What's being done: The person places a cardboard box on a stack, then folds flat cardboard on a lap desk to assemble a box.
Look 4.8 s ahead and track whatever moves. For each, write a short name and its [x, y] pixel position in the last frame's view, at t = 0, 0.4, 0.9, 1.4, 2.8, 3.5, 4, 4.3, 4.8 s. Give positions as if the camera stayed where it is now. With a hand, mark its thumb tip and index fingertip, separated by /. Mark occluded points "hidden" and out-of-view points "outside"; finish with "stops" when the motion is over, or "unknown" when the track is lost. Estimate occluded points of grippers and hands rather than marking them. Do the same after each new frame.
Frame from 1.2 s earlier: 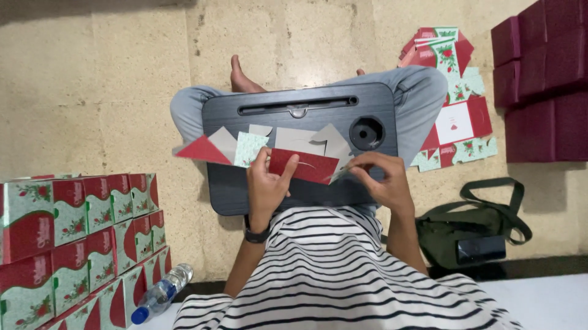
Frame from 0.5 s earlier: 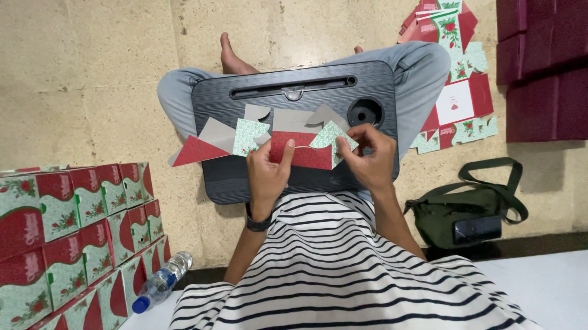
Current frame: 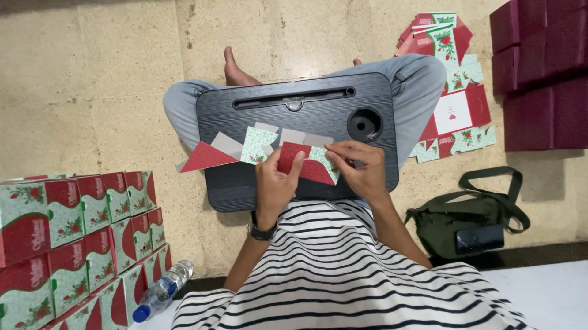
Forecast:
red and green floral cardboard box: [294, 152] [295, 151] [295, 154] [298, 160] [312, 167] [308, 162] [315, 167] [325, 163] [325, 171]
left hand: [299, 156]/[297, 167] [281, 152]/[262, 132] [276, 151]/[263, 136] [294, 161]/[282, 141] [310, 196]/[313, 155] [285, 186]/[280, 146] [297, 187]/[291, 142] [256, 172]/[268, 135] [293, 163]/[300, 159]
right hand: [325, 153]/[324, 146] [335, 145]/[332, 142] [337, 145]/[337, 138] [326, 153]/[325, 153] [344, 153]/[348, 133] [371, 160]/[373, 145] [339, 179]/[337, 163] [340, 172]/[338, 160] [333, 178]/[334, 165]

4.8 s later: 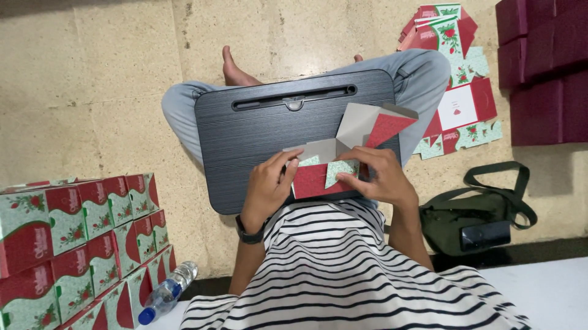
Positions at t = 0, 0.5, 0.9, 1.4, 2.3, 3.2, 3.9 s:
left hand: [296, 159]/[304, 155] [281, 155]/[288, 166] [269, 155]/[284, 159] [314, 177]/[304, 142] [307, 168]/[314, 163] [305, 169]/[322, 168] [304, 165]/[309, 150]
right hand: [337, 174]/[338, 161] [340, 170]/[344, 155] [342, 166]/[345, 151] [336, 170]/[342, 156] [336, 164]/[350, 152] [336, 163]/[353, 150] [332, 158]/[335, 148]

